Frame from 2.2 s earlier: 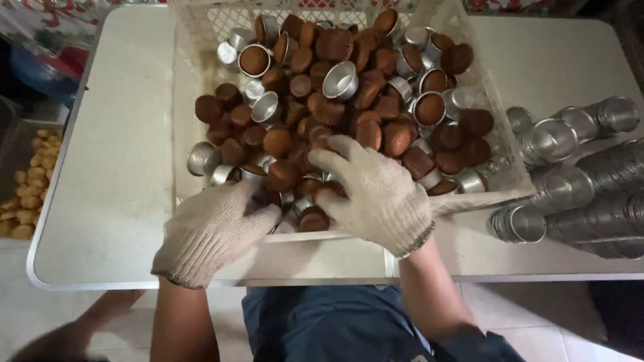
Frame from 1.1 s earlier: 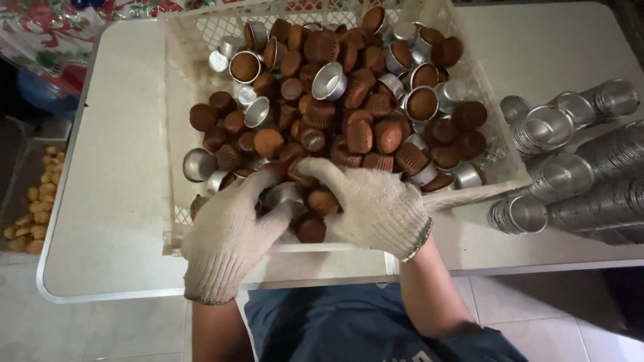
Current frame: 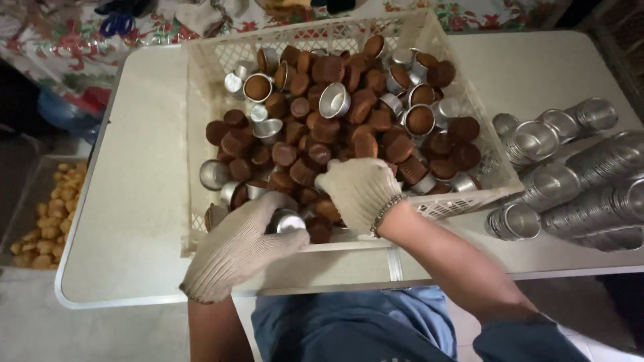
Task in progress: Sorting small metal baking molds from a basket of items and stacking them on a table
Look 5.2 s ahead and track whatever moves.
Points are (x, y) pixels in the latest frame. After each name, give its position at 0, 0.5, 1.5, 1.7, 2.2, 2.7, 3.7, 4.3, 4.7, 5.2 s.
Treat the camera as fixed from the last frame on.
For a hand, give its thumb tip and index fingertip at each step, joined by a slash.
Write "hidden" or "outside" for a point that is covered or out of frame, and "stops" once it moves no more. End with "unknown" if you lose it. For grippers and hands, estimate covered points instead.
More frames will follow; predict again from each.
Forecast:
stack of small metal molds: (323, 183) (331, 186) (346, 169) (347, 166) (345, 139) (458, 181) (409, 169) (404, 161) (404, 169) (408, 174)
small metal mold: (288, 223) (277, 207) hidden hidden hidden hidden hidden hidden hidden hidden
small metal mold: (267, 129) (267, 129) (267, 129) (267, 129) hidden hidden (384, 132) (383, 138) hidden hidden
left hand: (309, 233)/(296, 216) (291, 217)/(281, 186) (274, 201)/(307, 162) (256, 182)/(286, 156) (297, 83)/(294, 82) (268, 125)/(271, 125) (380, 133)/(371, 140) (381, 127)/(394, 119) (392, 143)/(414, 125) (262, 200)/(242, 200)
right hand: (338, 201)/(335, 195) (333, 198)/(317, 177) (329, 198)/(331, 132) (330, 188)/(332, 137) (326, 157)/(337, 105) (436, 172)/(466, 154) (382, 174)/(406, 132) (369, 175)/(408, 136) (375, 181)/(404, 137) (386, 183)/(402, 148)

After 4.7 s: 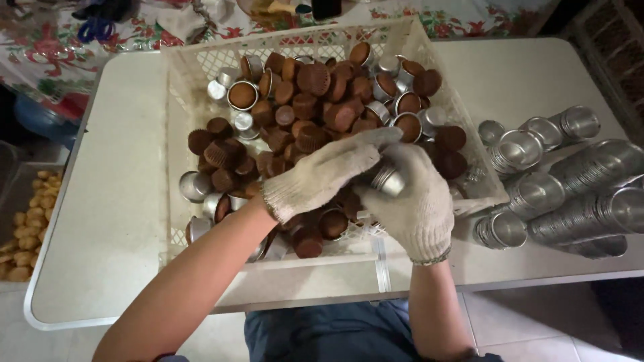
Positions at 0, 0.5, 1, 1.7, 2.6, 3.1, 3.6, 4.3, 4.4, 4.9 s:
stack of small metal molds: (388, 180) (392, 185) (411, 185) (393, 191) (332, 222) (335, 222) (343, 216) (347, 225) (347, 222) (328, 220)
brown cupcake: hidden hidden hidden hidden hidden (311, 191) (312, 204) (312, 220) (309, 213) hidden
left hand: (374, 156)/(397, 136) (245, 212)/(224, 212) (233, 234)/(222, 203) (243, 227)/(229, 199) (333, 232)/(347, 224) (316, 201)/(323, 168) (337, 211)/(341, 187) (325, 227)/(323, 202) (320, 223)/(308, 204) (223, 202)/(202, 179)
right hand: (360, 192)/(389, 147) (371, 194)/(386, 159) (383, 190)/(401, 162) (371, 196)/(382, 166) (313, 248)/(306, 207) (310, 244)/(325, 200) (312, 236)/(326, 190) (314, 244)/(321, 194) (313, 243)/(322, 195) (301, 241)/(311, 194)

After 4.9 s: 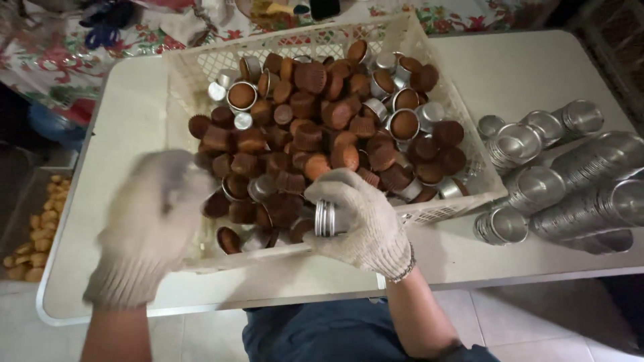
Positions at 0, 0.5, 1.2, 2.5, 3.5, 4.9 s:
stack of small metal molds: (328, 218) (328, 227) (326, 232) (329, 234) (331, 228) (354, 213)
small metal mold: hidden hidden hidden hidden (224, 229) (282, 192)
metal mold with cupcake: hidden hidden hidden hidden (199, 181) (315, 189)
left hand: (225, 203)/(205, 180) (262, 195)/(218, 159) (269, 207)/(250, 189) (279, 218)/(253, 205) (206, 180)/(194, 164) (297, 204)/(275, 164)
right hand: (302, 239)/(310, 192) (306, 249)/(307, 202) (309, 253)/(303, 208) (314, 257)/(308, 213) (313, 250)/(309, 201) (336, 231)/(332, 197)

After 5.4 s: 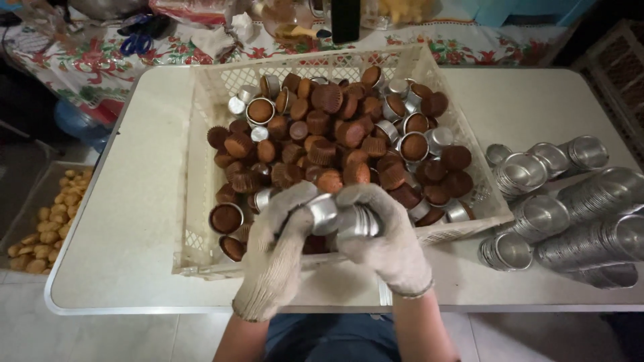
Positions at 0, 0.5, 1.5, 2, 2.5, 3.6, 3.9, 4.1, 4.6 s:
stack of small metal molds: (357, 221) (338, 232) (338, 237) (339, 236) (339, 239) (349, 230) (352, 221) (353, 223) (351, 218)
brown cupcake: hidden hidden hidden hidden hidden (331, 221) (337, 206) (335, 202) (333, 194)
left hand: (313, 217)/(316, 195) (280, 217)/(294, 189) (263, 242)/(237, 217) (246, 214)/(246, 203) (262, 225)/(253, 209) (330, 188)/(342, 174) (329, 206)/(340, 184) (340, 205)/(345, 185) (334, 209)/(348, 199)
right hand: (338, 237)/(340, 205) (318, 246)/(318, 214) (312, 255)/(315, 217) (313, 256)/(316, 218) (316, 259)/(316, 221) (318, 224)/(336, 200) (315, 211)/(345, 190) (318, 208)/(342, 191) (324, 224)/(337, 193)

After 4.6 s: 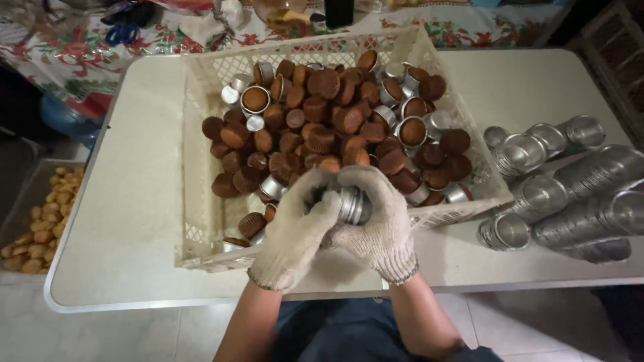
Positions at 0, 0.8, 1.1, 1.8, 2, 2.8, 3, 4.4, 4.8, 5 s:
stack of small metal molds: (353, 205) (352, 208) (354, 207) (360, 203) (355, 200) (344, 204) (345, 206) (343, 220) stops
brown cupcake: hidden hidden hidden (327, 198) (305, 179) hidden hidden hidden hidden hidden
metal mold with cupcake: hidden hidden hidden hidden hidden hidden hidden (261, 211) (286, 221) (305, 205)
metal mold with cupcake: hidden hidden hidden hidden hidden hidden hidden (267, 165) (256, 166) (298, 156)
left hand: (336, 196)/(349, 186) (341, 181)/(344, 185) (341, 183)/(341, 183) (344, 204)/(347, 187) (305, 179)/(297, 165) (254, 216)/(280, 175) (268, 222)/(281, 180) (278, 230)/(269, 185) (289, 195)/(278, 204) (298, 173)/(292, 183)
right hand: (326, 212)/(338, 180) (325, 206)/(334, 174) (330, 207)/(336, 174) (338, 205)/(345, 176) (321, 212)/(349, 174) (315, 220)/(338, 184) (313, 219)/(338, 182) (312, 236)/(333, 189) (310, 244)/(325, 197) (307, 243)/(322, 198)

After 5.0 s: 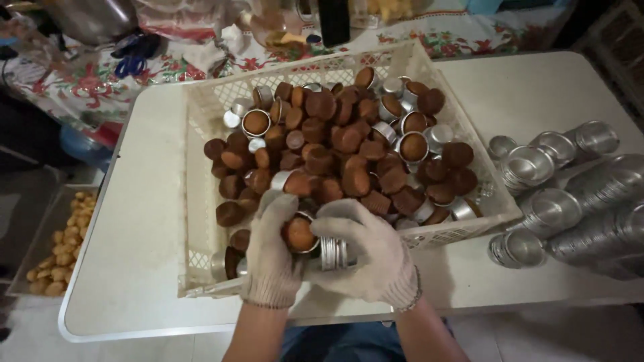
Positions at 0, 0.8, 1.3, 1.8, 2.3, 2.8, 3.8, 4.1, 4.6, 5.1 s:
stack of small metal molds: (336, 252) (315, 263) (371, 207) (363, 233) (372, 243) (368, 235) (368, 221) (370, 219) (362, 224) (361, 223)
metal mold with cupcake: (300, 233) (289, 264) hidden hidden hidden hidden hidden hidden hidden hidden
metal mold with cupcake: (291, 184) (287, 177) (275, 200) (330, 216) (333, 234) (338, 226) (304, 226) hidden hidden hidden
left hand: (292, 202)/(286, 211) (286, 209)/(272, 225) (262, 226)/(260, 244) (319, 237)/(329, 234) (323, 243)/(322, 257) (313, 211)/(316, 210) (297, 197)/(309, 192) (237, 224)/(218, 221) (281, 243)/(265, 246) (276, 270)/(279, 269)
right hand: (304, 273)/(315, 227) (275, 307)/(292, 237) (347, 212)/(374, 178) (324, 254)/(346, 201) (329, 264)/(354, 215) (322, 250)/(350, 209) (339, 229)/(357, 191) (346, 230)/(357, 197) (336, 236)/(347, 195) (341, 233)/(348, 196)

